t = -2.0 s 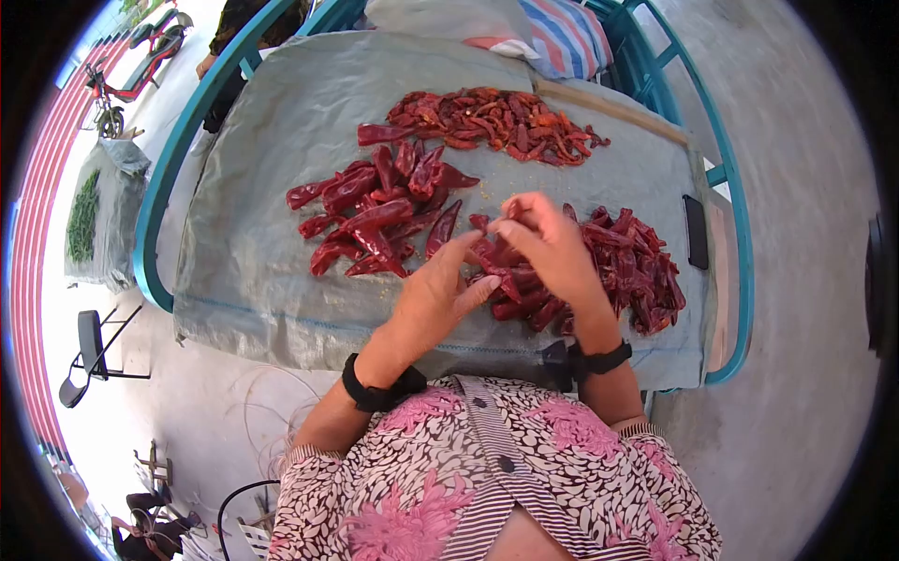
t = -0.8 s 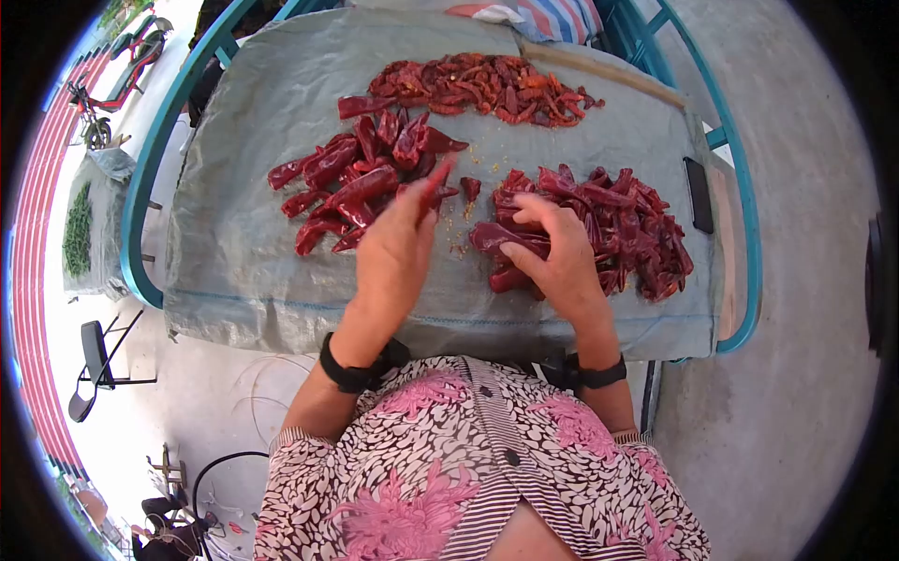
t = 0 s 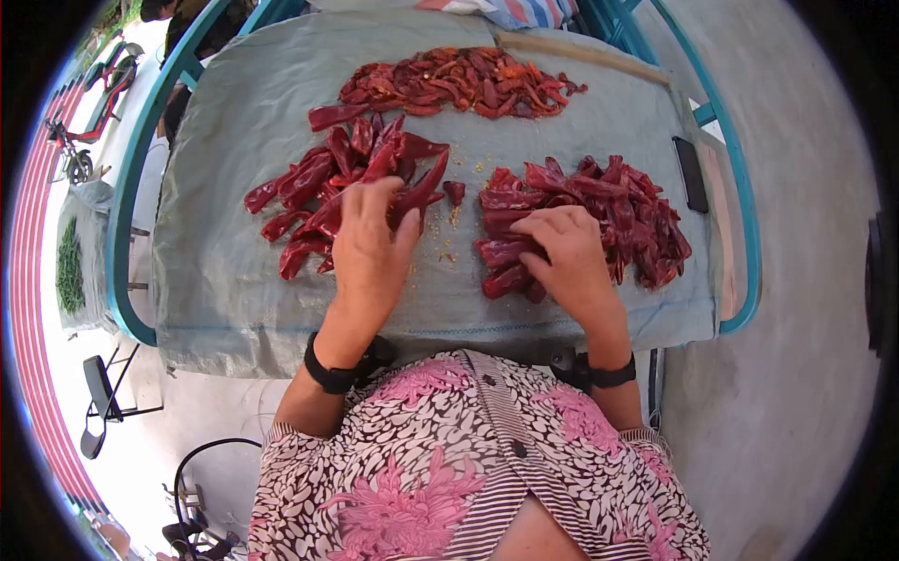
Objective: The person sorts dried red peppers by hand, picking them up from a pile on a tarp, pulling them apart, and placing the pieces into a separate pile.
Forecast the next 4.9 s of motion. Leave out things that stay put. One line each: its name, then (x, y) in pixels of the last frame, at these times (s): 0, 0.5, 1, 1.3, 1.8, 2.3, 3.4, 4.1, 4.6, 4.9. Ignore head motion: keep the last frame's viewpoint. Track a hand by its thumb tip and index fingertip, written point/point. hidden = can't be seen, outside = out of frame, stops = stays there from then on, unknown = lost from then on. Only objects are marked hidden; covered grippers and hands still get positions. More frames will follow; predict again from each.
curved dried red pepper: (420, 188) (378, 185) hidden hidden hidden hidden hidden hidden hidden hidden
large dried red pepper: (506, 251) (499, 244) (381, 167) (375, 174) (375, 174) (375, 174) (375, 174) (375, 174) hidden hidden
pointed dried red pepper: (507, 222) (507, 222) (507, 222) (502, 216) (494, 231) (445, 163) (452, 174) stops
smooth dried red pepper: (506, 282) (506, 282) (506, 282) (506, 282) (506, 282) (503, 277) (437, 155) (479, 117) stops
left hand: (406, 213)/(399, 187) (485, 260)/(489, 236) (393, 193)/(374, 161) (450, 232)/(458, 205) (475, 253)/(481, 216) (451, 194)/(421, 174) (413, 186)/(404, 149) (483, 229)/(499, 203) (421, 172)/(420, 136) (469, 213)/(487, 179)
right hand: (527, 256)/(520, 228) (515, 255)/(509, 231) (520, 222)/(521, 186) (517, 224)/(523, 206) (513, 237)/(515, 215) (518, 287)/(508, 259) (563, 206)/(573, 171) (527, 230)/(522, 197) (504, 219)/(502, 187) (516, 207)/(511, 175)

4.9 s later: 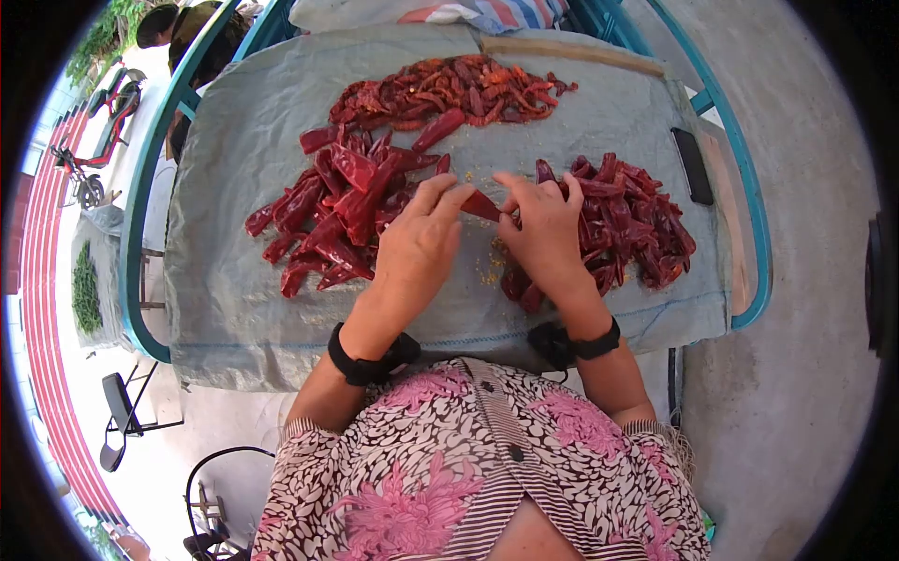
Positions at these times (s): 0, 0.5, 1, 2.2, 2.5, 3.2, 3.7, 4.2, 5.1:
flat dried red pepper: (479, 205) (402, 160) (378, 183) hidden hidden hidden hidden hidden hidden
dark dried red pepper: (545, 175) (544, 192) (535, 178) (528, 177) (496, 174) (456, 164) stops
broad dried red pepper: hidden hidden hidden hidden (509, 224) (493, 224) (397, 179) hidden hidden
left hand: (455, 225)/(468, 190) (399, 185)/(392, 160) (498, 279)/(512, 253) (416, 189)/(403, 148) (460, 223)/(452, 181) (495, 241)/(488, 190) (372, 190)/(381, 149) (516, 282)/(509, 236) (453, 296)/(435, 267)
right hand: (506, 214)/(497, 183) (547, 207)/(559, 170) (528, 210)/(548, 163) (526, 191)/(533, 167) (498, 198)/(500, 165) (503, 212)/(499, 177) (557, 291)/(538, 282) (545, 271)/(536, 246) (543, 235)/(549, 227)

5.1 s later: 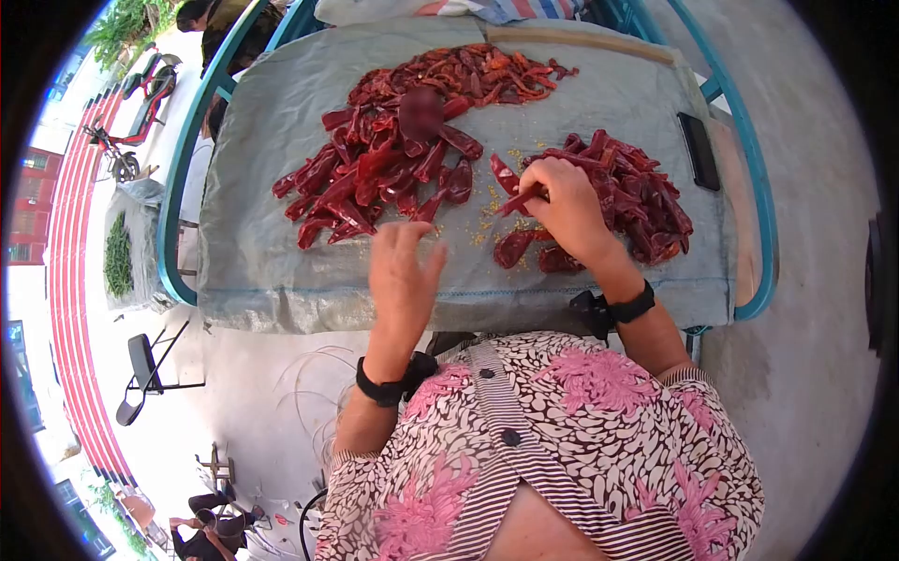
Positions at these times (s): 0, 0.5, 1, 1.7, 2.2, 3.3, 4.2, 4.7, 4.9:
slim dried red pepper: (517, 202) (486, 214) (477, 211) (477, 211) hidden hidden hidden hidden hidden
left hand: (439, 248)/(422, 221) (420, 227)/(407, 205) (484, 258)/(485, 228) (462, 222)/(446, 191) (493, 220)/(485, 207) (472, 233)/(467, 205) (474, 239)/(471, 217) stops
right hand: (525, 199)/(527, 190) (507, 212)/(505, 197) (519, 250)/(506, 235) (540, 179)/(538, 149) (523, 202)/(517, 190) (593, 162)/(582, 158) (575, 167)/(571, 147) (547, 195)/(547, 164) (548, 180)/(546, 149)

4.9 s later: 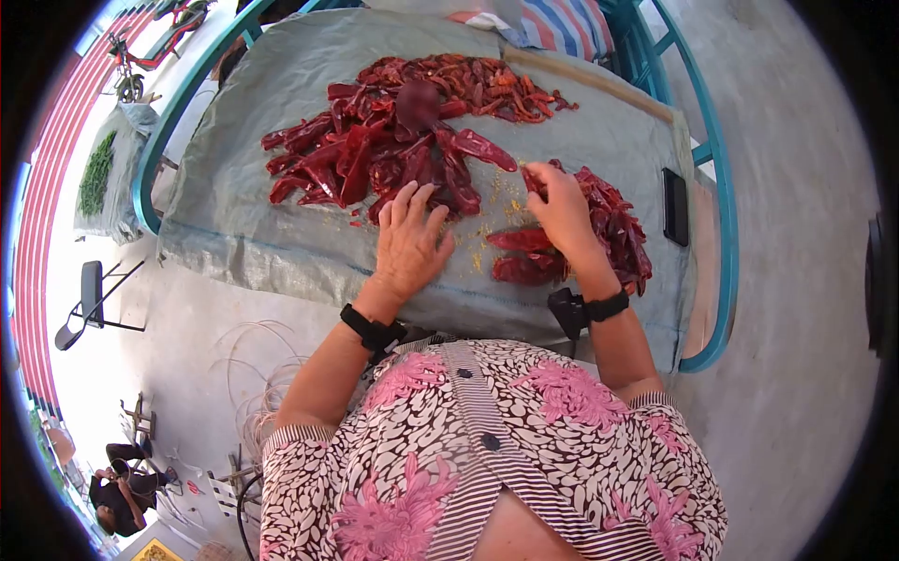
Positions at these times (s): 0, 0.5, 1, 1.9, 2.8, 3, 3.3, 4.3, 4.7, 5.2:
glossy dried red pepper: (517, 240) (517, 240) (517, 240) (517, 240) (517, 240) (517, 240) (517, 240) (507, 240) (512, 210) (437, 162)
torn dried red pepper: hidden hidden hidden hidden (561, 210) (563, 200) (512, 213) (447, 155) hidden hidden
left hand: (445, 235)/(445, 208) (445, 235)/(444, 208) (444, 234)/(443, 209) (443, 233)/(442, 208) (443, 234)/(445, 208) (442, 234)/(446, 210) (486, 227)/(485, 179) (428, 198)/(435, 186) (505, 230)/(508, 197) (447, 181)/(438, 137)
right hand: (525, 196)/(530, 167) (508, 128)/(519, 105) (554, 179)/(546, 155) (550, 186)/(548, 160) (563, 222)/(552, 194) (562, 205)/(554, 181) (526, 211)/(517, 195) (516, 255)/(506, 231) (520, 207)/(517, 198) (554, 269)/(550, 248)

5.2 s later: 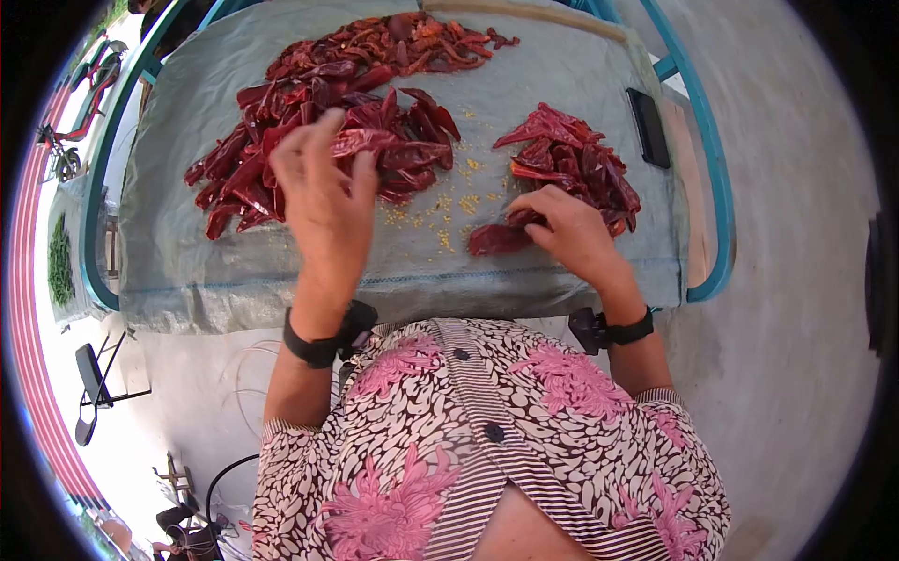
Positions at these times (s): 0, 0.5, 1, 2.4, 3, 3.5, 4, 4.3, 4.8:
glossy dried red pepper: (361, 142) (358, 165) (358, 165) hidden hidden hidden hidden hidden hidden
wide dried red pepper: (497, 238) (491, 214) (448, 173) hidden hidden hidden hidden hidden hidden
thin dried red pepper: hidden hidden hidden hidden (514, 135) (500, 140) (493, 119) (465, 115) (439, 141)
left hand: (376, 159)/(350, 113) (470, 226)/(481, 199) (442, 186)/(449, 145) (372, 188)/(373, 159) (362, 192)/(366, 164) (357, 195)/(361, 167) (356, 196)/(359, 167) stops
right hand: (531, 226)/(521, 204) (534, 174)/(535, 143) (542, 172)/(538, 154) (466, 120)/(451, 84) (534, 124)/(534, 89) (525, 139)/(506, 119) (519, 118)/(512, 109) (488, 127)/(486, 98) (501, 164)/(491, 131)

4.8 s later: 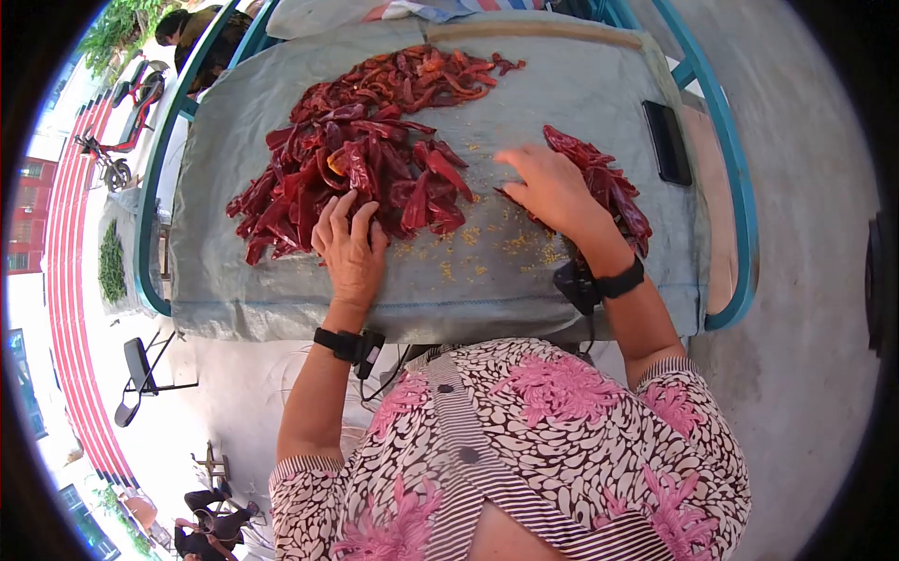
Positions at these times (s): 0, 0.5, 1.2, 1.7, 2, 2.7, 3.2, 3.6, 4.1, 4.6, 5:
narrow dried red pepper: hidden hidden hidden hidden hidden hidden hidden hidden (514, 219) (499, 166) (475, 171)
left hand: (372, 227)/(372, 203) (373, 225)/(375, 201) (372, 227)/(371, 203) (370, 227)/(369, 204) (371, 226)/(369, 203) (446, 239)/(442, 201) (430, 220)/(435, 202) (453, 228)/(461, 216) (483, 235)/(483, 205) (430, 214)/(411, 189) (452, 233)/(455, 216)
right hand: (507, 191)/(497, 159) (490, 181)/(484, 151) (537, 160)/(528, 139) (489, 177)/(483, 142) (525, 204)/(515, 179) (457, 218)/(441, 201) (547, 187)/(563, 150) (570, 203)/(571, 184) (509, 228)/(503, 209) (503, 187)/(509, 170) (510, 170)/(499, 170)

